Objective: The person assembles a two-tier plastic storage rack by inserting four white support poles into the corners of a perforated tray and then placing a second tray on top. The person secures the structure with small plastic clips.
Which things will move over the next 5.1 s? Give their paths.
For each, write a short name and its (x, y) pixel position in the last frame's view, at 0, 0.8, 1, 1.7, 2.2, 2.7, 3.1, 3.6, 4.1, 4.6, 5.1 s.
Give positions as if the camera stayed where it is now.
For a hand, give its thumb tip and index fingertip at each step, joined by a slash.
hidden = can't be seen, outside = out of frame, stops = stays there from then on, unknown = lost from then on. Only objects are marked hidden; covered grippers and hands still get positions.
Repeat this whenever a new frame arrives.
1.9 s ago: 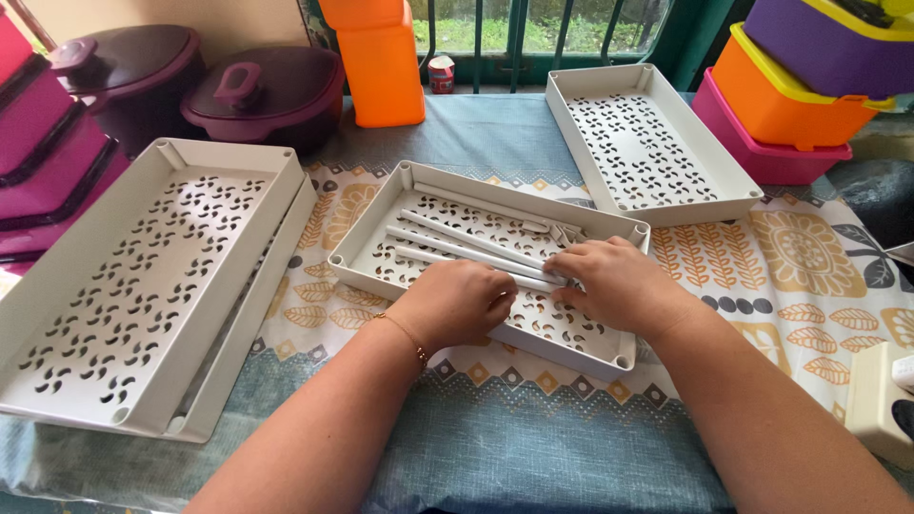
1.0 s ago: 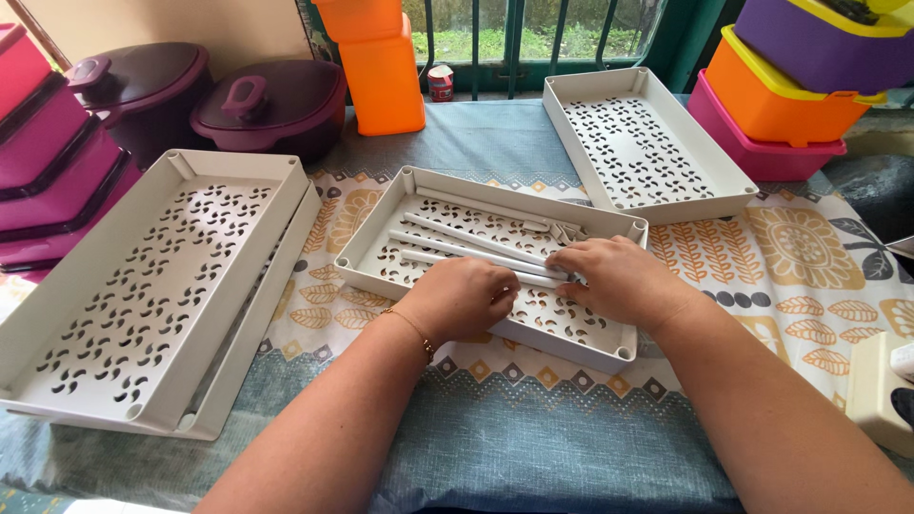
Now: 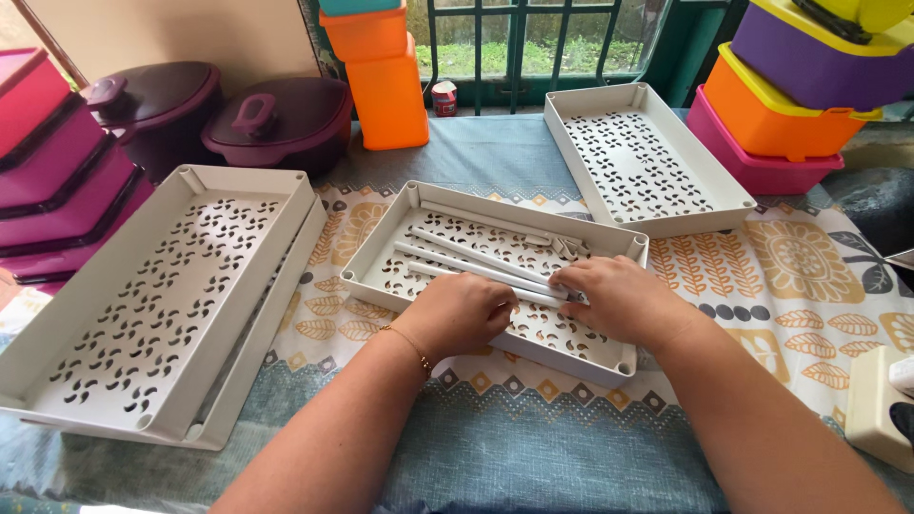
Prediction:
bunch of white poles: (483, 268) (466, 265) (468, 261) (487, 201) (403, 191) (472, 213) (449, 212) (450, 219) (460, 214) (453, 218) (479, 217)
white support pole: (486, 221) (486, 221) (486, 221) (486, 221) (486, 221) (513, 249) (513, 238) (511, 181) (509, 189) (520, 191) (524, 198)
left hand: (508, 311)/(509, 310) (504, 311)/(504, 317) (513, 340)/(501, 334) (510, 256)/(510, 224) (452, 228)/(463, 220) (502, 263)/(509, 252) (488, 254)/(499, 235) (492, 250)/(504, 240) (494, 241)/(514, 229) (482, 238)/(503, 216) (493, 242)/(515, 221)
right hand: (561, 311)/(553, 286) (525, 316)/(522, 270) (532, 296)/(530, 285) (526, 274)/(502, 271) (538, 258)/(526, 229) (559, 262)/(544, 249) (564, 256)/(567, 260) (520, 244)/(498, 238) (509, 254)/(489, 241) (512, 262)/(503, 238) (503, 278)/(506, 254)

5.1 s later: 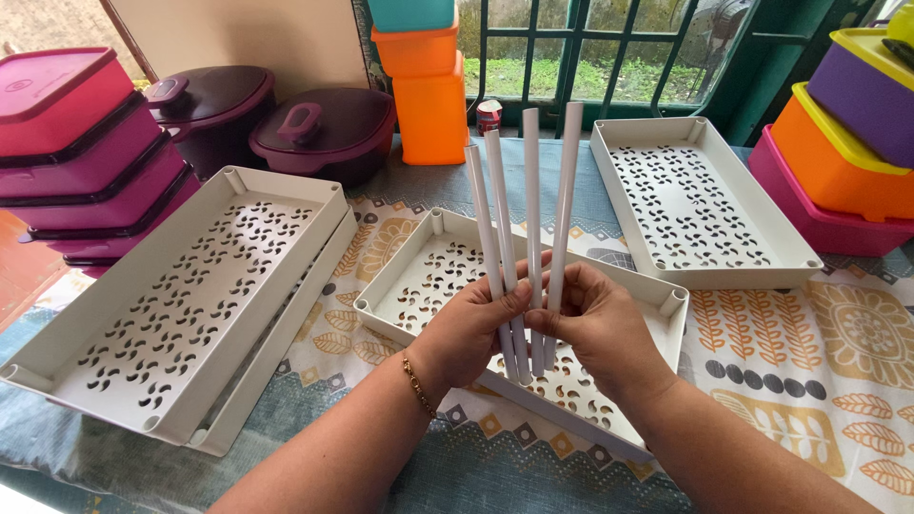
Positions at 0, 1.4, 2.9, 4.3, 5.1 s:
white perforated tray: (517, 323) (517, 323) (494, 285) stops
bunch of white poles: (511, 254) (527, 342) (470, 312) stops
white support pole: (561, 236) (700, 195) (574, 265) (580, 303) (609, 290)
left hand: (523, 282)/(550, 260) (498, 342)/(513, 334) (524, 396)/(519, 392) (524, 397)/(520, 396) (542, 416)/(546, 401)
right hand: (531, 318)/(536, 293) (654, 225)/(655, 222) (663, 285)/(671, 334) (609, 406)/(657, 389) (588, 400)/(630, 397)

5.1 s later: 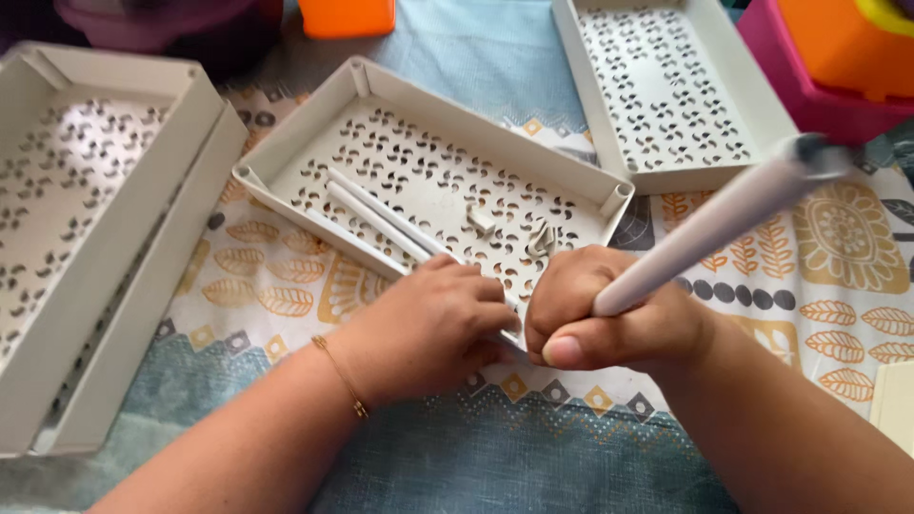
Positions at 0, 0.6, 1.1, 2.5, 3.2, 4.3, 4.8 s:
white support pole: (671, 254) (655, 249) (639, 250) (595, 258) (617, 256) (597, 262) (592, 244)
left hand: (495, 359)/(500, 341) (515, 359)/(527, 342) (514, 359)/(534, 342) (653, 291)/(616, 343) (684, 282)/(657, 304) (654, 291)/(642, 310) (613, 357)/(564, 325)
right hand: (559, 365)/(608, 344) (698, 270)/(606, 310) (725, 257)/(601, 293) (603, 190)/(573, 144) (600, 186)/(568, 148) (595, 193)/(561, 155) (597, 192)/(564, 155)

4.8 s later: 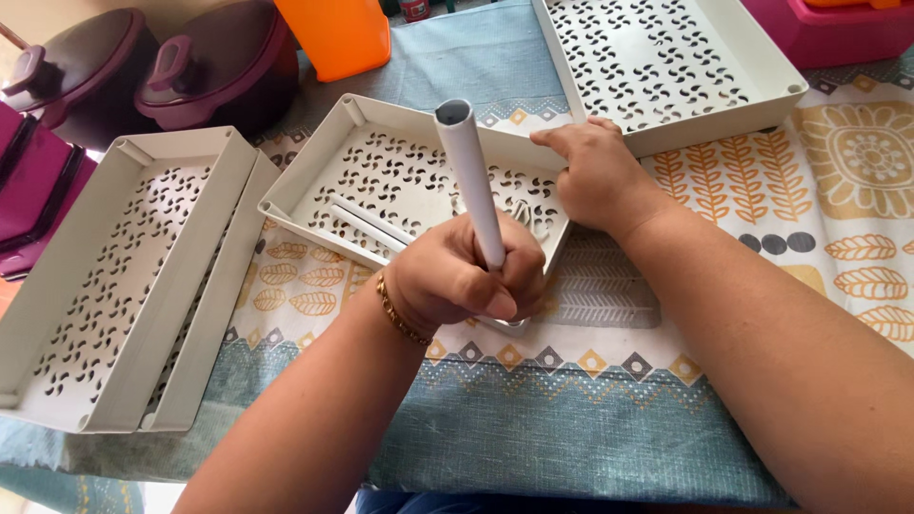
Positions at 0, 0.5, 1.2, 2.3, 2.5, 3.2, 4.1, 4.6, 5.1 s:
white perforated tray: (417, 197) (419, 202) (425, 198) (420, 197) (416, 198) (431, 192) (423, 163) (362, 167) (354, 161)
white support pole: (480, 217) (500, 230) (502, 219) (491, 221) (483, 221) (428, 227) (276, 177) (291, 168) (277, 161)
white support pole: (380, 223) (380, 223) (380, 223) (380, 223) (380, 223) (380, 223) (380, 223) (380, 223) (313, 166)
left hand: (500, 310)/(474, 289) (563, 271)/(529, 304) (545, 295)/(532, 289) (552, 272)/(531, 273) (579, 247)/(520, 293) (497, 247)/(484, 275) (358, 237)/(361, 216) (358, 238)/(364, 239) (339, 224)/(350, 228)
right hand: (572, 167)/(533, 138) (573, 168)/(533, 138) (574, 166)/(533, 134) (570, 158)/(534, 132) (567, 164)/(531, 135) (565, 177)/(560, 176) (519, 219)/(538, 221) (497, 181)/(510, 177) (368, 239)/(379, 221)

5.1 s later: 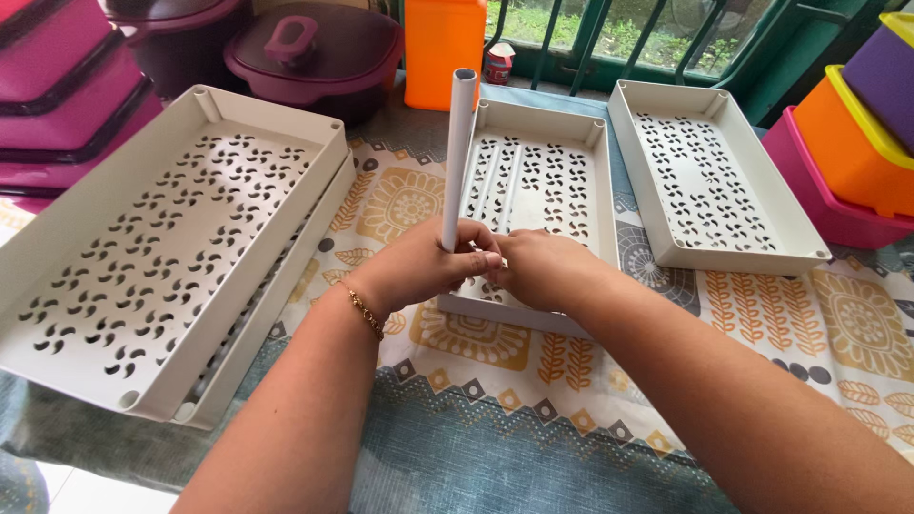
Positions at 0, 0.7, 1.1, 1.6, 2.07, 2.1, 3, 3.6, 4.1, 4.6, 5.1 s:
white perforated tray: (531, 208) (541, 205) (541, 209) (540, 208) (545, 212) (547, 213) (551, 218) (565, 221) (592, 221) (592, 221) (567, 205)
white support pole: (454, 186) (429, 162) (417, 153) (428, 169) (435, 162) (437, 164) (434, 176) (429, 160) (476, 218) stops
white support pole: (508, 203) (674, 124) (684, 185) (579, 202) (578, 207) (578, 208) (579, 206) (586, 209) (840, 158) outside (811, 222)
left hand: (498, 260)/(497, 265) (465, 193)/(443, 152) (440, 184)/(458, 192) (422, 177)/(439, 211) (444, 189)/(457, 220) (441, 188)/(455, 222) (425, 183)/(443, 222) (418, 173)/(433, 226) (472, 158)/(480, 146) (597, 303)/(612, 284) (620, 326)/(616, 307)
right hand: (488, 278)/(491, 263) (659, 208)/(632, 181) (638, 220)/(622, 205) (610, 244)/(627, 230) (609, 253)/(630, 232) (609, 253)/(631, 232) (613, 256)/(638, 230) (609, 255)/(647, 214) (739, 153)/(703, 167) (796, 181)/(751, 178) (762, 199)/(711, 228)

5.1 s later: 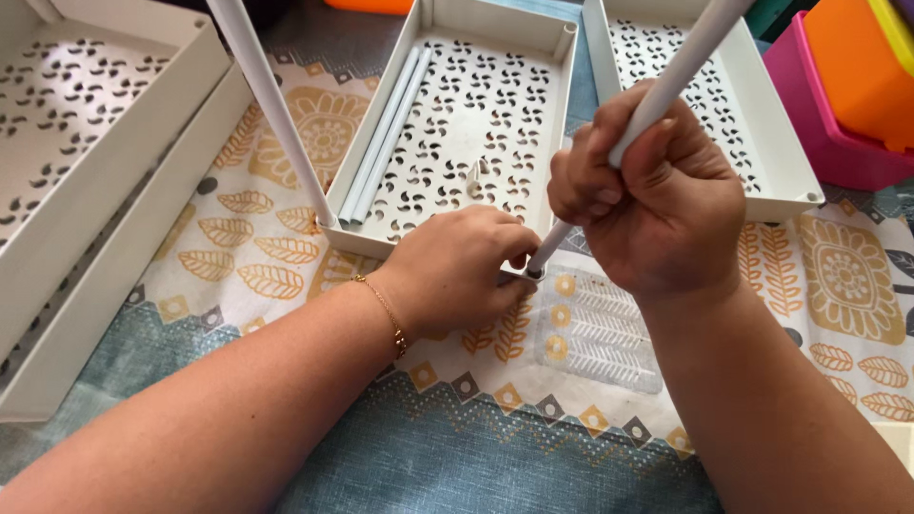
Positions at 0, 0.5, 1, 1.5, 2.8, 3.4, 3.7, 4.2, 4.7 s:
white perforated tray: (460, 137) (454, 145) (451, 148) (454, 151) (446, 152) (454, 152) (444, 146) (435, 147) (425, 156)
white support pole: (643, 121) (633, 154) (645, 173) (636, 179) (633, 152) (649, 139) (640, 141) stops
left hand: (529, 286)/(528, 264) (532, 287)/(525, 274) (534, 286)/(527, 274) (532, 286)/(526, 273) (525, 295)/(520, 277) (573, 281)/(561, 235) (572, 255)/(563, 236) (566, 267)/(555, 241) (534, 289)/(528, 269)
right hand: (670, 122)/(610, 164) (671, 155)/(616, 187) (673, 178)/(621, 206) (668, 182)/(614, 210) (631, 169)/(604, 192) (567, 159)/(590, 159) (560, 147)/(525, 205) (529, 225)/(560, 140) (685, 118)/(614, 206)

